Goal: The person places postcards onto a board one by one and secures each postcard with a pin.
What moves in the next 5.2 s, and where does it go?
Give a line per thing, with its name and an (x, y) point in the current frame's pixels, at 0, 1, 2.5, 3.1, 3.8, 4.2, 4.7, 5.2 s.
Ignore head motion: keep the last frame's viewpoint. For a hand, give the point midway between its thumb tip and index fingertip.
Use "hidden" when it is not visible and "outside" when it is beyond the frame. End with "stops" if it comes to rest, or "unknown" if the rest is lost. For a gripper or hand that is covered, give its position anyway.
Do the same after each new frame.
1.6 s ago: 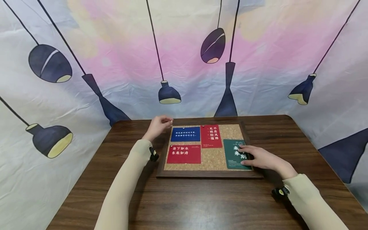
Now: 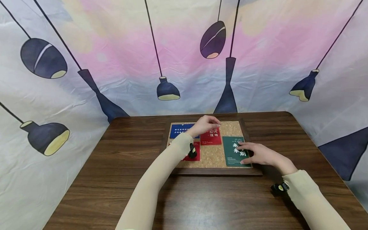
small push pin: (220, 125) (230, 132) (226, 137) (225, 138) (225, 138) (225, 138) (224, 138) hidden
left hand: (215, 125) (226, 132) (222, 137) stops

